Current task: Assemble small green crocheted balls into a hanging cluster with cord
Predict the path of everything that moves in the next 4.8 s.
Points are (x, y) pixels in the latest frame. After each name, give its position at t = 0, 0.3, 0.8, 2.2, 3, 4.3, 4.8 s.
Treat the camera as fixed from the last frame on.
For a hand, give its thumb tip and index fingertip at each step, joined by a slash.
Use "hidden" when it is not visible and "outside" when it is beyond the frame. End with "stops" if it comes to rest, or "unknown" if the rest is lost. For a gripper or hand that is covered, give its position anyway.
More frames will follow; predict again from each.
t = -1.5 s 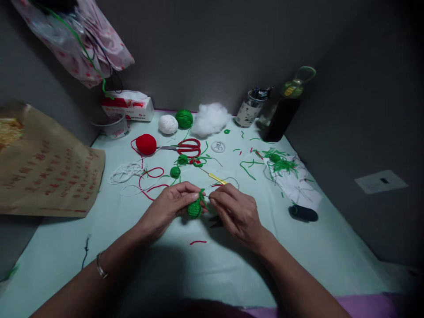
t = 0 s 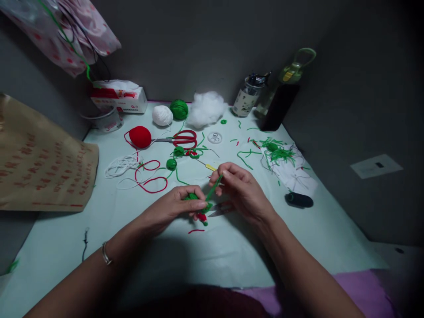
green crocheted ball ornament with red accent: (198, 207) (199, 209) (193, 186) (187, 193) (192, 193) (203, 199) (204, 200)
metal yarn needle: (222, 176) (226, 181) (223, 159) (202, 187) hidden hidden hidden
left hand: (208, 205)/(201, 206) (211, 211)/(204, 215) (201, 190)/(201, 178) (190, 175)/(192, 186) (198, 183)/(196, 188) (205, 189)/(201, 193) (205, 190)/(199, 194)
right hand: (219, 171)/(219, 179) (223, 171)/(224, 177) (224, 171)/(219, 166) (208, 188)/(203, 192) (205, 188)/(198, 183) (226, 167)/(227, 172) (219, 169)/(223, 174)

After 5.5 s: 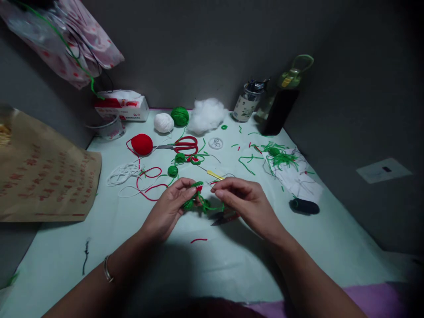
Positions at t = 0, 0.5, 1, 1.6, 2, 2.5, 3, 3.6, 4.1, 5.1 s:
green crocheted ball ornament with red accent: (195, 199) (195, 199) (195, 201) (196, 200) (194, 201) (194, 200) (195, 201) (199, 207) (203, 209) (204, 213)
metal yarn needle: (208, 184) (202, 196) hidden hidden hidden hidden hidden hidden hidden hidden
left hand: (199, 188)/(196, 186) (199, 188)/(193, 185) (201, 194)/(193, 193) (202, 196)/(196, 193) (198, 193)/(197, 192) (201, 193)/(196, 193) (202, 195)/(197, 196) (210, 205)/(204, 208) (212, 207)/(205, 215) (213, 210)/(211, 215)
right hand: (216, 191)/(213, 193) (209, 199)/(206, 205) (208, 198)/(205, 205) (205, 199)/(204, 206) (207, 199)/(200, 200) (205, 199)/(202, 203) (204, 197)/(206, 202) (208, 194)/(207, 198) (213, 188)/(214, 192) (212, 184)/(215, 192)

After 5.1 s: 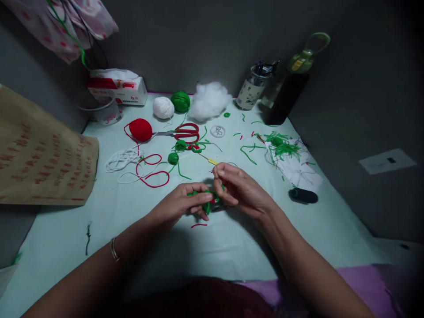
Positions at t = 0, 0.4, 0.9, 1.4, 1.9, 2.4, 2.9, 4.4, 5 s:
green crocheted ball ornament with red accent: (205, 200) (204, 199) (200, 195) (206, 195) (206, 196) (202, 189) (197, 186) (199, 190) (209, 201)
metal yarn needle: hidden (251, 148) (228, 159) (214, 169) (212, 173) (218, 173) (209, 179) hidden hidden
left hand: (215, 197)/(212, 202) (213, 196)/(207, 203) (210, 189)/(208, 181) (212, 189)/(212, 186) (210, 189)/(207, 192) (207, 186)/(207, 179) (202, 181)/(199, 178) (208, 186)/(205, 184) (215, 197)/(211, 198)
right hand: (215, 171)/(217, 179) (251, 151)/(255, 157) (225, 165)/(227, 171) (211, 175)/(214, 179) (210, 176)/(210, 182) (217, 173)/(215, 180) (218, 181)/(213, 182) (211, 180)/(208, 184) (212, 174)/(214, 178)

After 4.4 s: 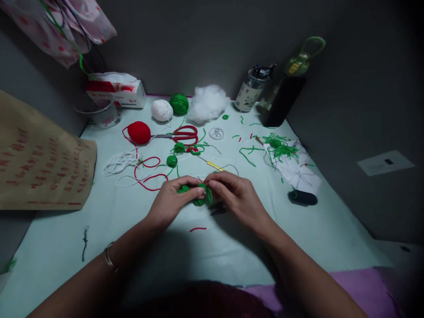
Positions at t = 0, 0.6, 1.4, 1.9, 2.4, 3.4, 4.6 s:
green crocheted ball ornament with red accent: (197, 193) (207, 204) (199, 203) (193, 193) (191, 187) (195, 187) (187, 184)
orange-handled thread snips: (219, 208) (219, 208) (219, 208) (219, 208) (217, 196) (213, 180) (225, 237)
metal yarn needle: hidden hidden (224, 164) (230, 165) (214, 186) hidden (209, 186)
left hand: (206, 189)/(204, 187) (213, 199)/(209, 201) (207, 192)/(206, 196) (195, 180)/(196, 181) (193, 177)/(194, 175) (199, 181)/(195, 178) (186, 171)/(190, 173)
right hand: (209, 183)/(206, 187) (210, 177)/(213, 180) (228, 163)/(228, 163) (238, 164)/(236, 162) unknown

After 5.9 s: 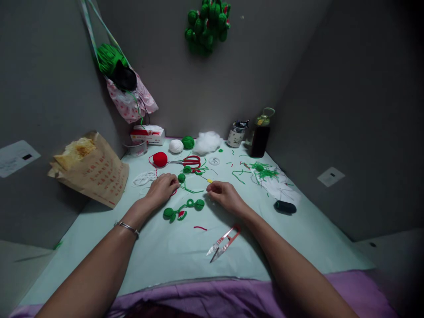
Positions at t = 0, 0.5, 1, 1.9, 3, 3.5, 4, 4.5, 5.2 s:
small green crocheted ball with yarn tail: (182, 178) (182, 178) (182, 178) (189, 195) hidden hidden hidden hidden hidden
metal yarn needle: (175, 175) (172, 163) (174, 164) (198, 176) hidden hidden hidden hidden hidden
left hand: (179, 184)/(177, 186) (168, 166)/(169, 166) (172, 169)/(172, 168) (195, 176)/(202, 184) (200, 184)/(206, 173) (201, 186)/(207, 174) stops
right hand: (209, 194)/(208, 193) (210, 177)/(212, 179) (189, 168)/(189, 169) (199, 171)/(205, 171) (206, 185)/(202, 185) (206, 186)/(202, 187) stops

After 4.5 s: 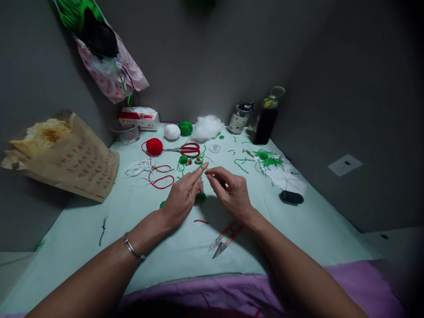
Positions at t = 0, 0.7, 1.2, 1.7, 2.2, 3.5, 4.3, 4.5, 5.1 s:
metal yarn needle: hidden hidden hidden hidden hidden (198, 179) (195, 174) (196, 174) (200, 171)
left hand: (201, 179)/(208, 163) (201, 180)/(208, 164) (201, 182)/(208, 166) (199, 180)/(207, 167) (198, 181)/(207, 169) (198, 176)/(196, 176) (193, 177)/(189, 178) (193, 177)/(188, 178) (200, 173)/(195, 177)

